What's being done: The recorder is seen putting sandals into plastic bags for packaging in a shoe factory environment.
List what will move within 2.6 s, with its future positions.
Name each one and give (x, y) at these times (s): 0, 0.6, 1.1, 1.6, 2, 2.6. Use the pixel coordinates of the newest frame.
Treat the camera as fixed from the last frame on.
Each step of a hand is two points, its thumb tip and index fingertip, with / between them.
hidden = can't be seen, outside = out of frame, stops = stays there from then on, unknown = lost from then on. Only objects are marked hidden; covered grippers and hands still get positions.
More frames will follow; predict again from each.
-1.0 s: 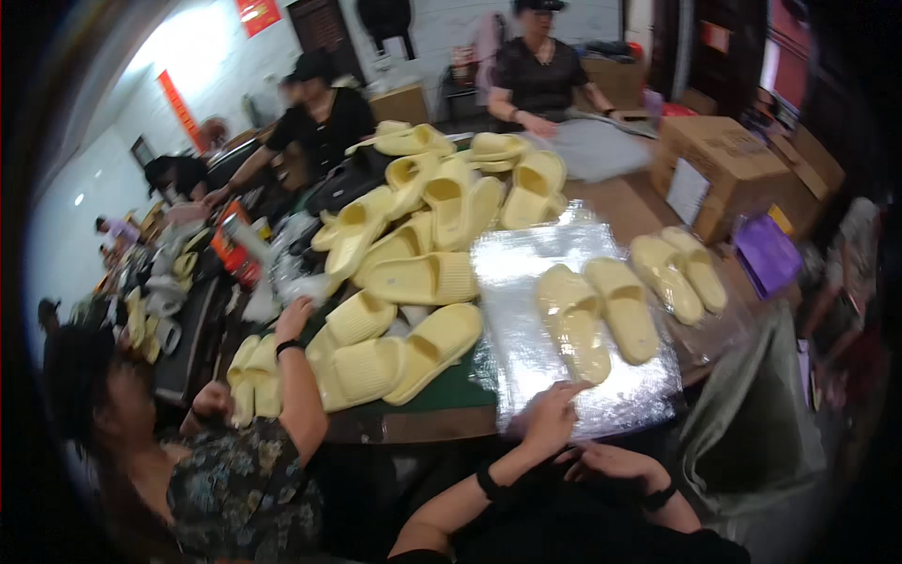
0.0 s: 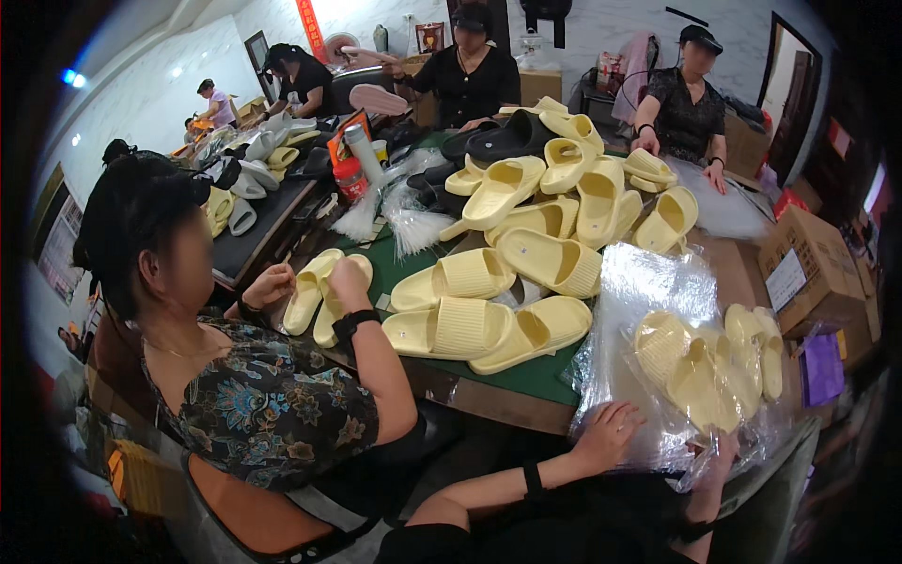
bagged pair of yellow sandals: (693, 372) (768, 334) (758, 340) stops
left hand: (633, 437)/(643, 413) (625, 440)/(636, 421) (625, 436)/(633, 422) (566, 356)/(557, 323) (470, 305)/(430, 275) (457, 295)/(448, 291)
right hand: (718, 424)/(722, 412) (788, 350)/(782, 342) (703, 409)/(709, 393) (643, 416)/(649, 405) stops

